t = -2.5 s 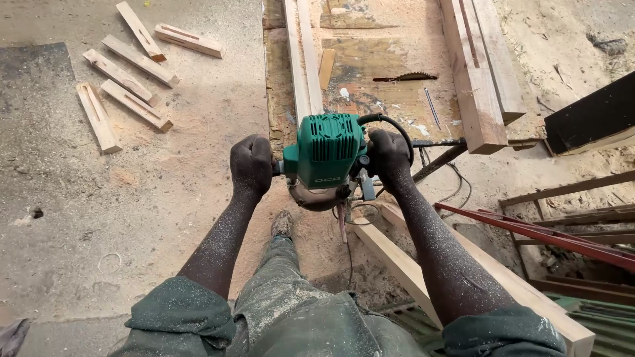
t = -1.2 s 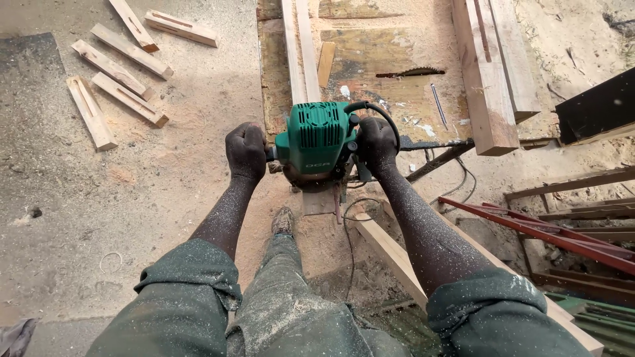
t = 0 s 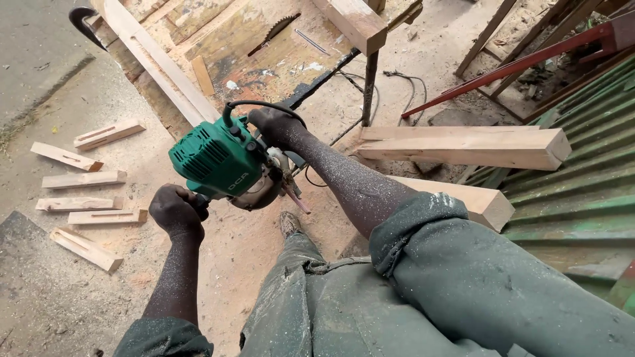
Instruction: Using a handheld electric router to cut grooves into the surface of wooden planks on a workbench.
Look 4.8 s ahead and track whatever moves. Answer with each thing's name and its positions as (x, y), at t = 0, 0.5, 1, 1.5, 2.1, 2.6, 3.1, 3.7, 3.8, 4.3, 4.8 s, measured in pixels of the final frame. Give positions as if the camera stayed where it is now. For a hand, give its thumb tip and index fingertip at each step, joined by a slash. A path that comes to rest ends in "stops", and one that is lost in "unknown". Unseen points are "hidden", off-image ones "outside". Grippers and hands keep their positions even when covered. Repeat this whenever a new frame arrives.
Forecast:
green electric router: (220, 164) (225, 166) (223, 165) (217, 159) (224, 165) (220, 160) (209, 141) (176, 96) (169, 89) (149, 59) (131, 36)
left hand: (178, 188)/(189, 193) (180, 192)/(194, 200) (179, 190)/(189, 197) (175, 182)/(185, 188) (179, 186)/(190, 194) (176, 182)/(186, 189) (163, 163)/(175, 170) (132, 116)/(145, 124) (128, 110)/(140, 118) (106, 78)/(117, 84) (84, 50)/(99, 58)
right hand: (261, 126)/(259, 123) (253, 118)/(268, 134) (249, 118)/(265, 133) (245, 112)/(256, 128) (255, 119)/(262, 132) (248, 110)/(259, 126) (235, 96)/(249, 111) (195, 47)/(212, 67) (189, 37)/(203, 59) (170, 21)/(178, 35) outside/(159, 15)

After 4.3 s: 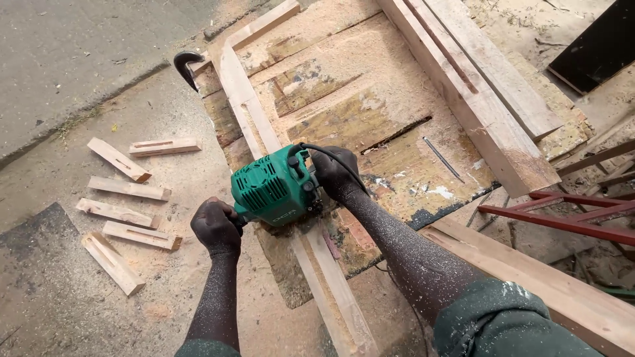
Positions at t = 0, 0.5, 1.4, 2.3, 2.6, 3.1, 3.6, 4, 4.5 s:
green electric router: (275, 188) (255, 144) (229, 92) (218, 82) (216, 80) (214, 74) (219, 68) (226, 94) (267, 213)
left hand: (219, 202)/(230, 211) (199, 151)/(213, 162) (178, 99)/(192, 110) (165, 99)/(185, 101) (161, 94)/(183, 91) (158, 92)/(180, 91) (159, 85)/(179, 89) (160, 112)/(178, 125) (189, 231)/(211, 237)
right hand: (314, 151)/(314, 164) (289, 105)/(292, 124) (260, 58)/(268, 75) (234, 66)/(232, 58) (229, 66)/(225, 60) (238, 52)/(231, 53) (247, 47)/(248, 49) (259, 66)/(262, 70) (304, 177)/(307, 188)

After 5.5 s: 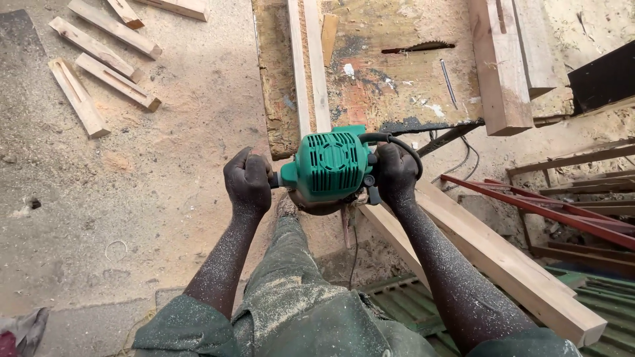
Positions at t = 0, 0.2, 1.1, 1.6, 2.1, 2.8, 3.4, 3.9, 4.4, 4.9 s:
green electric router: (327, 171) (326, 171) (324, 169) (326, 174) (316, 161) (327, 183) (321, 175) (321, 169) (326, 161) (323, 166)
left hand: (257, 154)/(268, 173) (259, 156)/(270, 175) (261, 156)/(268, 170) (261, 156)/(270, 171) (269, 159)/(274, 168) (274, 173)/(278, 186) (259, 161)/(269, 170) (265, 154)/(271, 162) stops
right hand: (384, 144)/(380, 163) (378, 152)/(377, 158) (381, 144)/(375, 164) (383, 144)/(376, 163) (375, 143)/(367, 157) (388, 162)/(379, 177) (386, 137)/(367, 159) (384, 141)/(371, 158) (386, 135)/(384, 156) (383, 142)/(372, 157)

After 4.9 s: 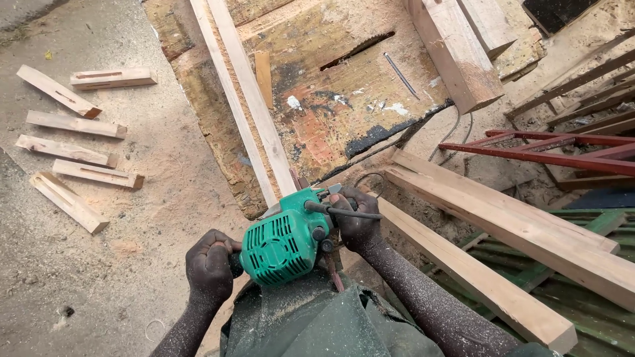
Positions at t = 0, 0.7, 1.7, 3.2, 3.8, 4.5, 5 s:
green electric router: (283, 243) (277, 224) (277, 231) (223, 55) outside outside outside
left hand: (221, 247)/(231, 254) (220, 231)/(228, 238) (219, 241)/(229, 246) (162, 57)/(176, 64) outside outside outside
right hand: (335, 196)/(332, 210) (328, 174)/(330, 190) (330, 181)/(329, 200) (265, 11)/(271, 37) outside outside outside

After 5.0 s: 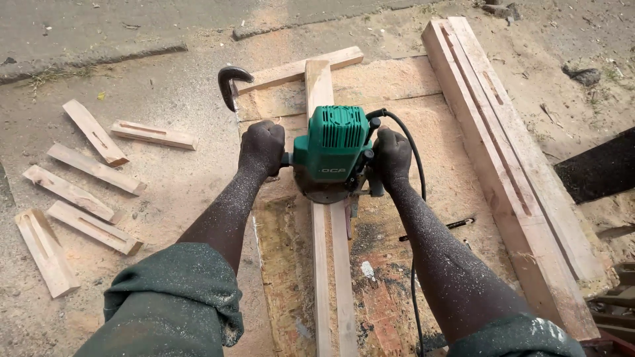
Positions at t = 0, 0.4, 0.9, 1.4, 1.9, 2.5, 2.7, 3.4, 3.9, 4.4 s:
green electric router: (332, 149) (339, 287) outside outside (339, 337) (329, 135) (330, 117) (335, 175) outside outside
left hand: (275, 128)/(278, 144) (268, 259)/(271, 274) outside outside (265, 314)/(273, 328) (273, 120)/(276, 130) (275, 102)/(276, 113) (270, 149)/(261, 161) outside outside
right hand: (380, 128)/(373, 147) (404, 255)/(405, 282) outside outside (409, 306)/(399, 320) (377, 113)/(375, 134) (376, 97)/(371, 117) (387, 155)/(382, 174) (420, 350)/outside outside

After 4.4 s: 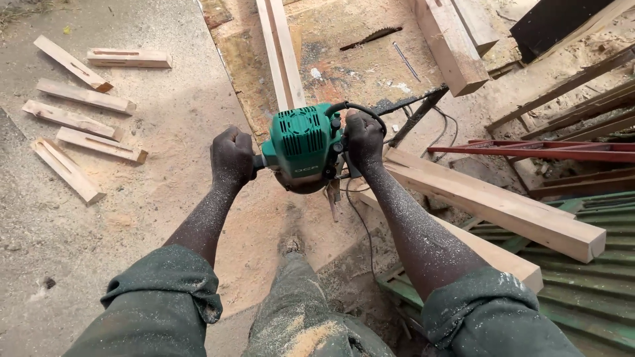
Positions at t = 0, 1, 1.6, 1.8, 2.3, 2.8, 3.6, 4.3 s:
green electric router: (302, 145) (298, 126) (275, 6) outside outside outside outside outside
left hand: (243, 138)/(246, 148) (241, 123)/(245, 131) outside/(224, 12) outside outside outside outside (261, 20)/(261, 30)
right hand: (349, 111)/(346, 135) (345, 92)/(340, 114) outside outside outside outside outside outside

